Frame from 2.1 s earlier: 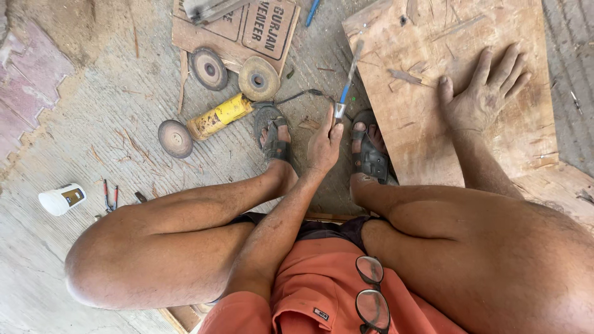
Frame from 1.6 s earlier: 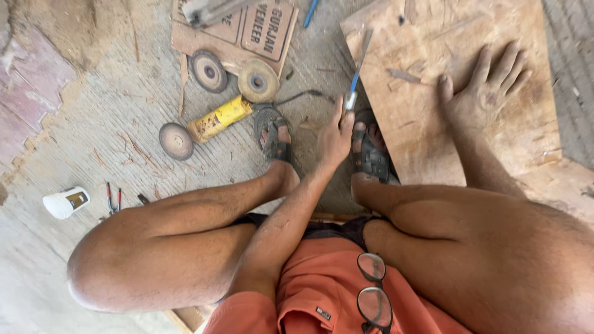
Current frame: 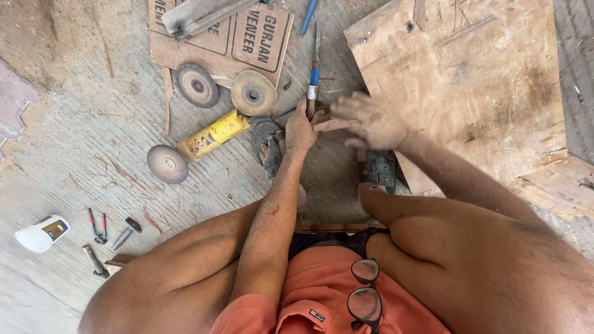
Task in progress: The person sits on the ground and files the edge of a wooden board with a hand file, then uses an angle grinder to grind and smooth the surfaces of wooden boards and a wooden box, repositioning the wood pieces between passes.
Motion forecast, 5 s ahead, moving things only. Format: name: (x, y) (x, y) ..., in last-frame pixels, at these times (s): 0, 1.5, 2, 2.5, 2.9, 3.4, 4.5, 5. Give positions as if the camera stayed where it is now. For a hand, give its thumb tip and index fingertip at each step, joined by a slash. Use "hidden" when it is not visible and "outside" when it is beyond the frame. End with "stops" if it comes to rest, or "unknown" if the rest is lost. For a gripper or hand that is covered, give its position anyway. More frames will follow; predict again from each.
hand file with blue band and wooden handle: (314, 79) (312, 80) (312, 81) (314, 81) (336, 74) stops
yellow angle grinder with red disc: (203, 142) (203, 142) (203, 142) (203, 142) (203, 142) (209, 138) (266, 92) (317, 209)
small thin wood sliver: (334, 124) (332, 97) stops
left hand: (322, 113)/(302, 94) (314, 118)/(296, 96) (316, 115)/(295, 95) (322, 114)/(300, 93) (248, 125)/(253, 124) (203, 117)/(215, 121) (263, 83)/(264, 45) (275, 181)/(299, 130)

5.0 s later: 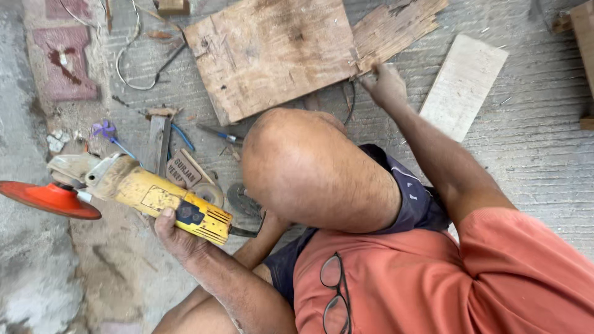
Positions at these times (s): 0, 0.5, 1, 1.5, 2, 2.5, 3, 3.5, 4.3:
yellow angle grinder with red disc: (148, 193) (198, 177) (253, 108) (291, 90) (299, 85) (318, 84) (330, 79) (323, 71) (324, 79)
left hand: (168, 212)/(168, 182) (210, 204)/(210, 188) (254, 145)/(266, 128) (293, 145)/(293, 138) (291, 145)/(287, 143) (316, 149)/(296, 131) (322, 141)/(310, 105) (316, 136)/(299, 105) (315, 139)/(300, 109)
right hand: (358, 80)/(371, 70) (376, 54)/(383, 54) (274, 122)/(255, 119) (298, 101)/(294, 98) (297, 94)/(297, 90) (319, 97)/(316, 96) (332, 93)/(329, 90) (320, 84)/(318, 80) (320, 92)/(317, 88)

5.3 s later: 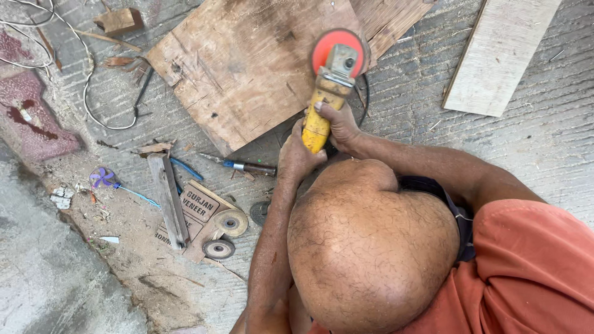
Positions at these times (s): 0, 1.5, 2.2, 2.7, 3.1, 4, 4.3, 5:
yellow angle grinder with red disc: (328, 100) (328, 105) (320, 112) (330, 120) (326, 120) (328, 120) (334, 115) (319, 85)
left hand: (324, 151)/(299, 116) (335, 158)/(306, 126) (335, 164)/(306, 133) (335, 169)/(304, 138) (337, 171)/(305, 141) (333, 169)/(301, 137) (332, 164)/(306, 134) (323, 142)/(296, 113)
right hand: (317, 104)/(313, 98) (318, 113)/(315, 104) (309, 123)/(310, 111) (320, 130)/(317, 118) (318, 128)/(315, 116) (316, 129)/(312, 118) (321, 128)/(317, 119) (309, 93)/(307, 81)

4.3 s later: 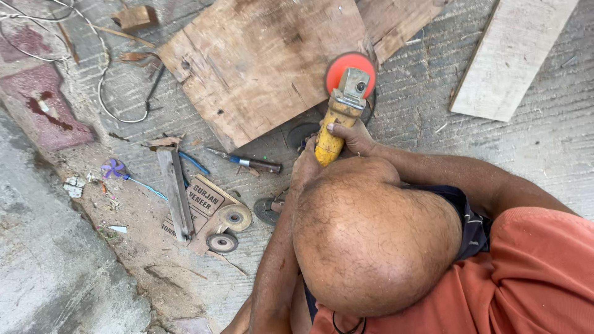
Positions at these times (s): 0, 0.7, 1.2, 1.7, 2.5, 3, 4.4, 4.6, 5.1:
yellow angle grinder with red disc: (341, 115) (327, 84) (321, 83) (305, 13) (317, 23) outside (317, 4) outside (325, 16)
left hand: (337, 164)/(313, 133) (329, 141)/(303, 112) (324, 141)/(299, 117) (318, 82)/(290, 59) (325, 96)/(298, 71) (324, 74)/(293, 49) (338, 74)/(302, 55) (344, 73)/(305, 53) (344, 82)/(312, 60)
right hand: (328, 127)/(324, 118) (316, 92)/(315, 80) (309, 92)/(309, 79) (288, 20)/(290, 11) (303, 31)/(304, 23) (298, 5)/outside (307, 9)/(305, 5) (314, 4)/outside (315, 19)/(314, 16)

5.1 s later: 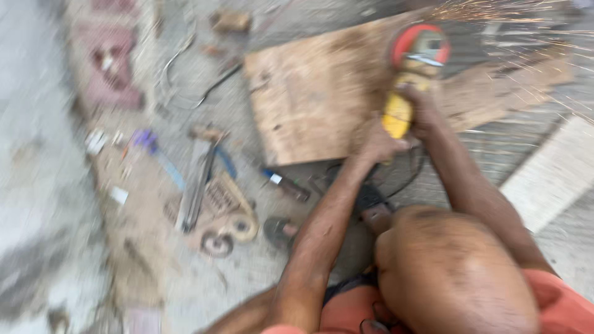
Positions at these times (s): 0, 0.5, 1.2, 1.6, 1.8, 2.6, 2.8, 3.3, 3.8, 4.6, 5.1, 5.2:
yellow angle grinder with red disc: (408, 88) (328, 107) (293, 119) (282, 118) (279, 120) (280, 113) (278, 127) (279, 102) (300, 158) (310, 160) (306, 165) (301, 164)
left hand: (405, 145)/(381, 117) (343, 156)/(316, 139) (321, 160)/(296, 151) (313, 157)/(279, 144) (313, 157)/(282, 146) (314, 149)/(285, 142) (313, 163)/(283, 155) (311, 139)/(277, 131) (333, 193)/(307, 186) (345, 197)/(318, 189) (345, 197)/(320, 192) (341, 193)/(315, 188)
right hand: (399, 88)/(396, 83) (319, 111)/(319, 102) (283, 127)/(280, 118) (274, 125)/(271, 116) (271, 129)/(264, 117) (271, 121)/(269, 111) (271, 136)/(268, 126) (273, 109)/(271, 102) (292, 168)/(290, 156) (303, 173)/(300, 161) (300, 179)/(296, 166) (297, 175)/(294, 162)

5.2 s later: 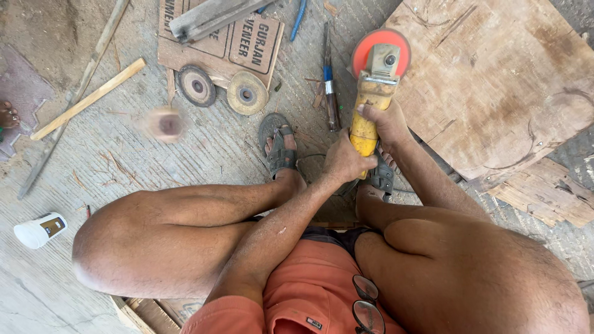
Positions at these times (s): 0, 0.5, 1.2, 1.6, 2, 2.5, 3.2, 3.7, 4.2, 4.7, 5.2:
yellow angle grinder with red disc: (371, 103) (377, 108) (379, 104) (379, 108) (370, 113) (395, 100) (366, 125) (411, 153) (397, 155) (384, 152) (389, 160)
left hand: (376, 160)/(351, 132) (375, 167)/(352, 138) (378, 161)/(355, 133) (377, 167)/(354, 139) (374, 168)/(351, 142) (387, 159)/(366, 132) (365, 178)/(345, 149) (376, 197)/(368, 160) (368, 197)/(357, 162) (357, 196)/(347, 161) (354, 198)/(346, 161)
right hand: (363, 110)/(366, 95) (367, 117)/(367, 101) (371, 114)/(374, 96) (368, 117)/(370, 101) (361, 120)/(363, 102) (386, 107)/(385, 89) (359, 134)/(362, 118) (403, 156)/(399, 145) (388, 159)/(389, 145) (378, 161)/(376, 149) (378, 163)/(378, 147)

